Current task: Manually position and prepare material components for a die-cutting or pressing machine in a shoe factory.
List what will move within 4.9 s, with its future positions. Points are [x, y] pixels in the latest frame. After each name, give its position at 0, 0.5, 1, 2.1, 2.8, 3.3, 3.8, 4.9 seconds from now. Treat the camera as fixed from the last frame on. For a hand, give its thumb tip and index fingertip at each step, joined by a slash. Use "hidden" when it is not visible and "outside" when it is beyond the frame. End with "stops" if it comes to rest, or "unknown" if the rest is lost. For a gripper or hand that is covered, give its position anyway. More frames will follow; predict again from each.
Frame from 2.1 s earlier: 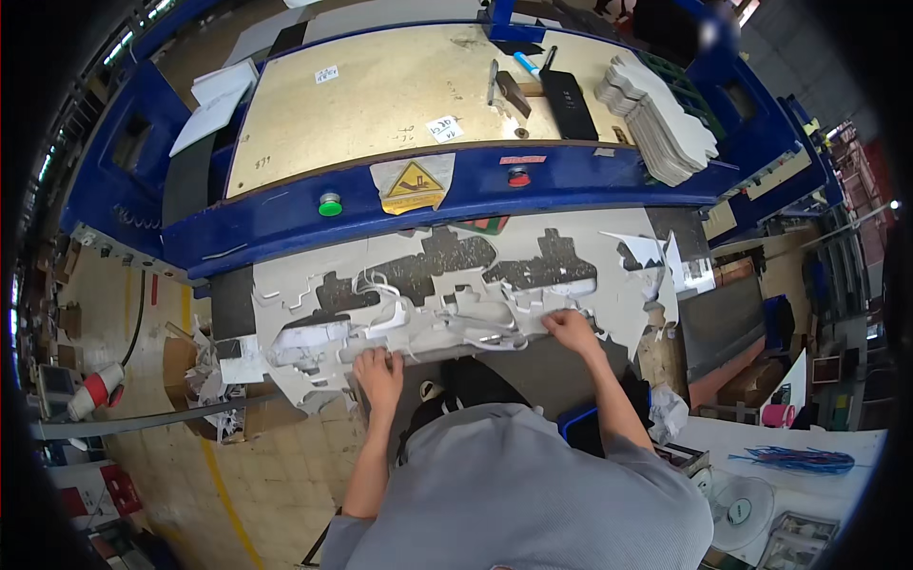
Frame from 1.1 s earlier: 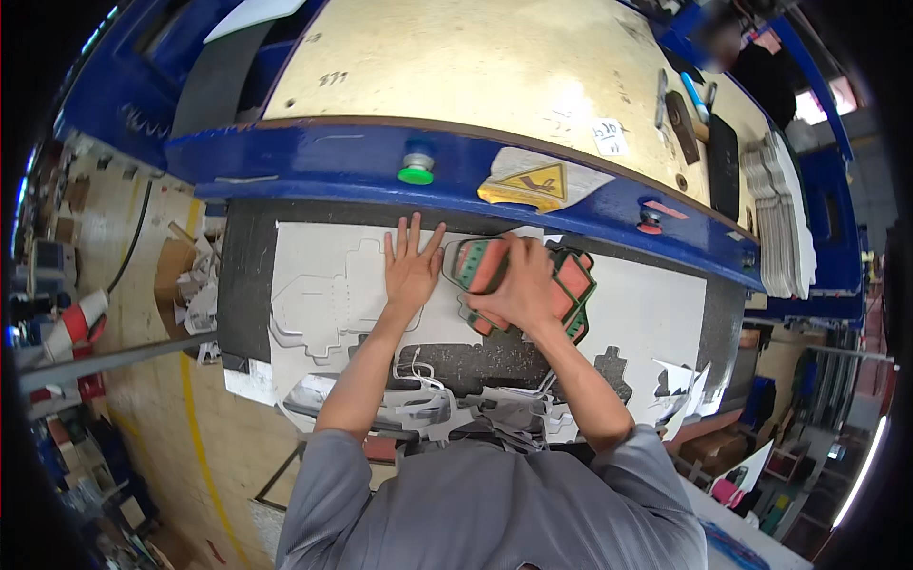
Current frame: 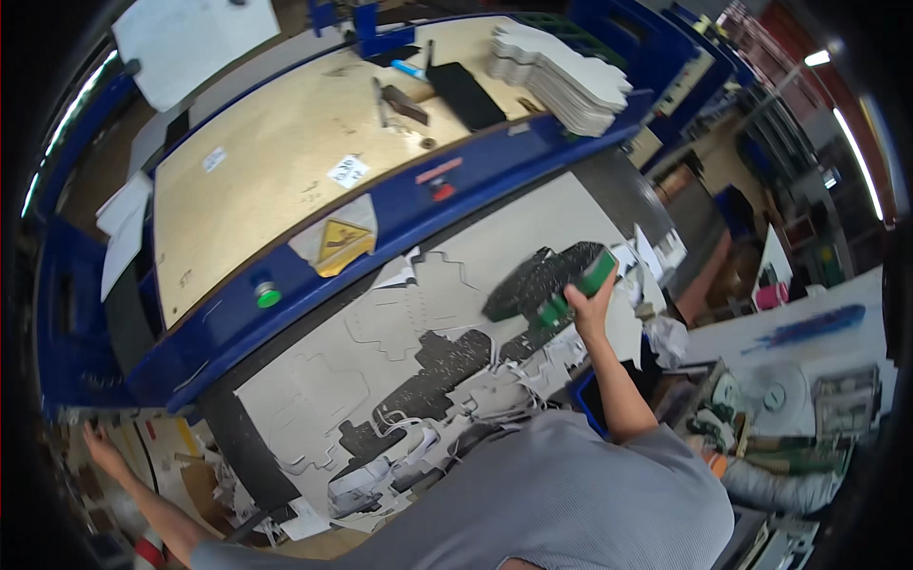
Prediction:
green and red cutting die: [552, 285] [553, 283] [521, 274] [519, 271] [519, 271] [516, 274] [513, 254] [506, 256]
large layered gray cardboard sheet: [435, 335] [435, 335] [435, 335] [450, 342] [465, 334] [477, 337] [477, 326] [477, 326]
left hand: [96, 426]/[84, 418] [207, 410]/[202, 403] [437, 281]/[433, 263] [423, 263]/[430, 257] [430, 261]/[430, 252] [434, 258]/[424, 253] [438, 257]/[432, 249] [461, 279]/[447, 234]
right hand: [565, 288]/[599, 252] [618, 244]/[587, 257] [571, 258]/[582, 285] [622, 253]/[625, 248] [616, 246]/[619, 233] [541, 287]/[513, 245] [538, 269]/[509, 233] [563, 259]/[574, 245]

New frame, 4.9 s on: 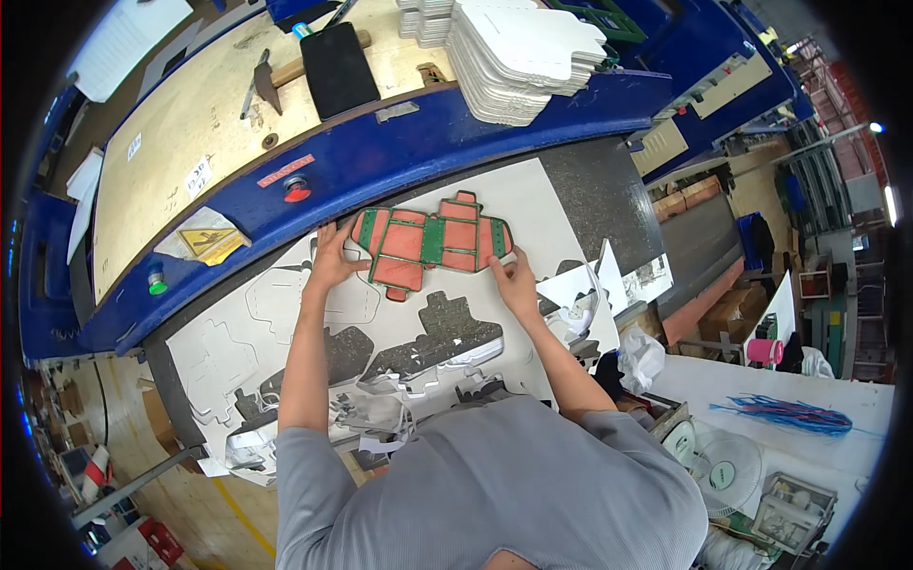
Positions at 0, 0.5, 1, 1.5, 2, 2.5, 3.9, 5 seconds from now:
green and red cutting die: [432, 242] [448, 239] [440, 247] [438, 247] [441, 250] [438, 249] [440, 248] [443, 198]
large layered gray cardboard sheet: [392, 313] [392, 313] [392, 313] [392, 313] [392, 313] [392, 313] [392, 313] [370, 270]
dark sliding cutting board: [414, 349] [414, 349] [414, 349] [414, 349] [414, 349] [414, 349] [414, 349] [388, 265]
left hand: [368, 264]/[358, 213] [435, 351]/[439, 330] [370, 259]/[360, 218] [370, 260]/[362, 218] [376, 259]/[366, 216] [375, 259]/[363, 215] [381, 263]/[366, 213] [424, 345]/[419, 325]
right hand: [492, 260]/[515, 244] [437, 225]/[460, 187] [490, 305]/[514, 257] [483, 304]/[507, 263] [486, 304]/[512, 265] [482, 304]/[508, 267] [483, 301]/[510, 263] [565, 88]/[576, 98]

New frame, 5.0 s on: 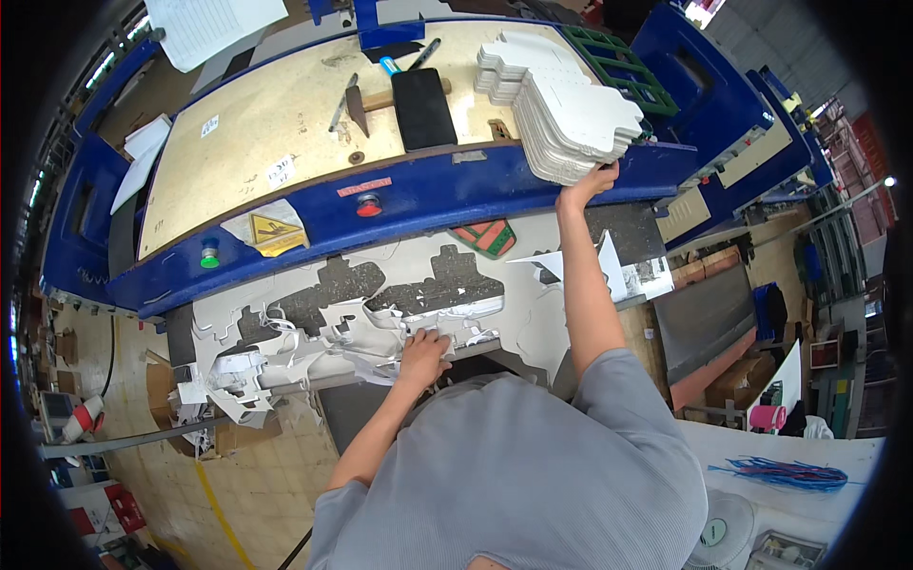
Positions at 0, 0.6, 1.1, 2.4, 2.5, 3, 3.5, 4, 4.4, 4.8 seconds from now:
green and red cutting die: [485, 237] hidden hidden [476, 275] [476, 280] [473, 279] [502, 294] [603, 329] [593, 278] [566, 279]
large layered gray cardboard sheet: [407, 292] [399, 287] [396, 283] [422, 339] stops
dark sliding cutting board: [425, 289] [419, 262] [419, 258] [441, 366] stops
left hand: [446, 367]/[444, 349] [445, 340]/[433, 325] [439, 338]/[440, 323] [401, 256]/[396, 241] [402, 257]/[397, 242] [403, 262]/[399, 240] [402, 260]/[400, 239] [404, 265]/[397, 243] [487, 312]/[486, 280] [487, 306]/[485, 276]
right hand: [603, 151]/[612, 161] [543, 232]/[536, 232] [462, 324]/[467, 316] [419, 279]/[447, 234] [418, 281]/[447, 234] [435, 292]/[462, 240] [492, 317]/[514, 250] [617, 344]/[655, 325] [592, 339]/[565, 291] [557, 330]/[537, 321]

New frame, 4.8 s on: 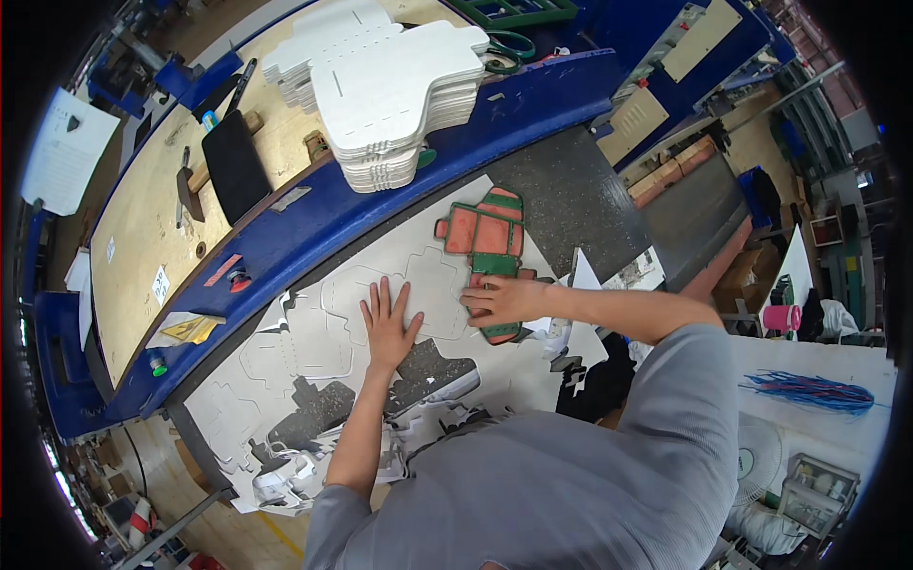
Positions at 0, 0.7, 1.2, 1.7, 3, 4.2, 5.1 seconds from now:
green and red cutting die: [492, 261] [488, 258] [546, 224] stops
gray die-cut cardboard blanks: [399, 289] [399, 289] [394, 291] [391, 289] [380, 296] [394, 294] [393, 288]
left hand: [419, 314]/[405, 284] [419, 347]/[426, 346] [429, 329]/[431, 331] [441, 316]/[441, 316] [423, 313]/[426, 311] [412, 320]/[413, 318] [412, 321]/[413, 326]
right hand: [503, 316]/[473, 318] [468, 271]/[509, 214] [486, 254]/[491, 220] [466, 271]/[468, 245] [464, 258]/[471, 234] [473, 258]/[478, 232] [472, 255]/[476, 229]

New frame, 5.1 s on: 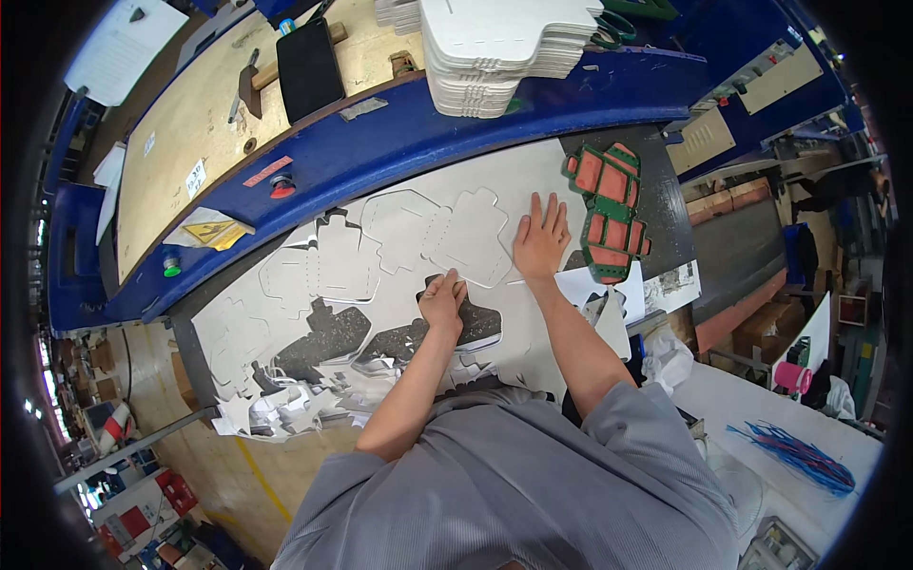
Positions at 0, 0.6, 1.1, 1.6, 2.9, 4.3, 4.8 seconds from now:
gray die-cut cardboard blanks: [438, 235] [438, 232] [421, 237] [424, 233] [438, 241] [468, 209] [489, 219]
left hand: [452, 271]/[450, 276] [420, 278]/[410, 267] [406, 286]/[388, 292] [404, 283]/[387, 274] [398, 276]/[384, 252] [440, 259]/[425, 240] [453, 250]/[450, 254]
right hand: [528, 220]/[539, 196] [516, 219]/[528, 199] [419, 243]/[430, 196] [419, 234]/[438, 192] [449, 220]/[460, 216] [488, 169]/[487, 163] [503, 181]/[503, 176]

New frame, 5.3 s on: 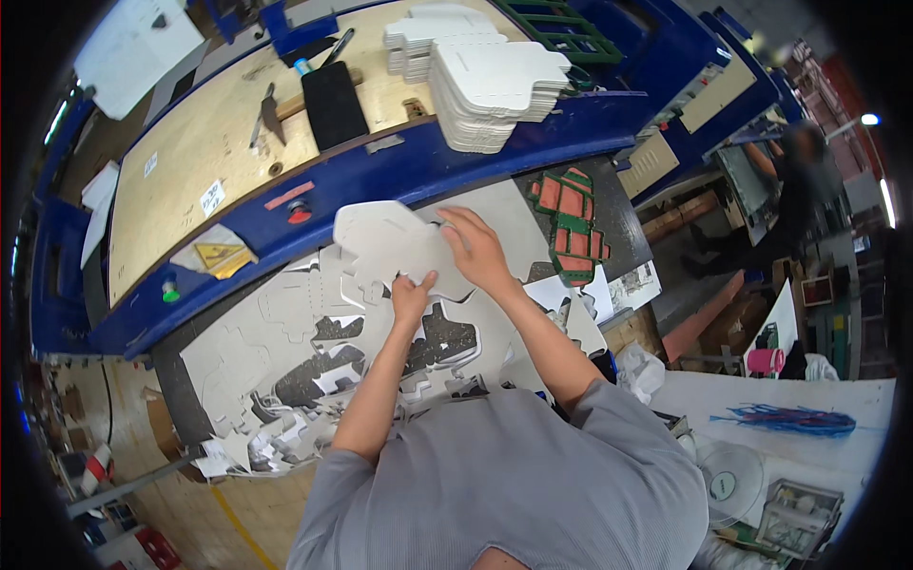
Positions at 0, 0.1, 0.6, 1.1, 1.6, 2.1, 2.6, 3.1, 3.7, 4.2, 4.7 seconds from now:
gray die-cut cardboard blanks: [399, 254] [399, 256] [323, 279] [475, 292] [517, 285] [507, 274] [502, 270] [508, 256] [323, 258] [312, 266] [316, 228]
gray die-cut cardboard blanks: [307, 299] [307, 299] [307, 299] [307, 299] [312, 293] [310, 291] [303, 291] [308, 307] [264, 309] [277, 317] [302, 248]
left hand: [438, 277]/[428, 279] [428, 274]/[423, 277] [347, 299]/[342, 289] [446, 356]/[447, 352] [327, 310]/[331, 310] [318, 298]/[323, 305] [308, 291]/[313, 295] [320, 321]/[322, 318] [318, 320]/[323, 309] [301, 328]/[325, 318] [321, 335]/[339, 321]
right hand: [456, 230]/[451, 217] [486, 237]/[485, 220] [486, 248]/[494, 225] [515, 322]/[514, 307] [535, 314]/[535, 306] [529, 307]/[528, 300] [528, 304]/[527, 297] [543, 299]/[529, 289] [367, 296]/[385, 289] [358, 316]/[371, 305] [379, 283]/[386, 261]

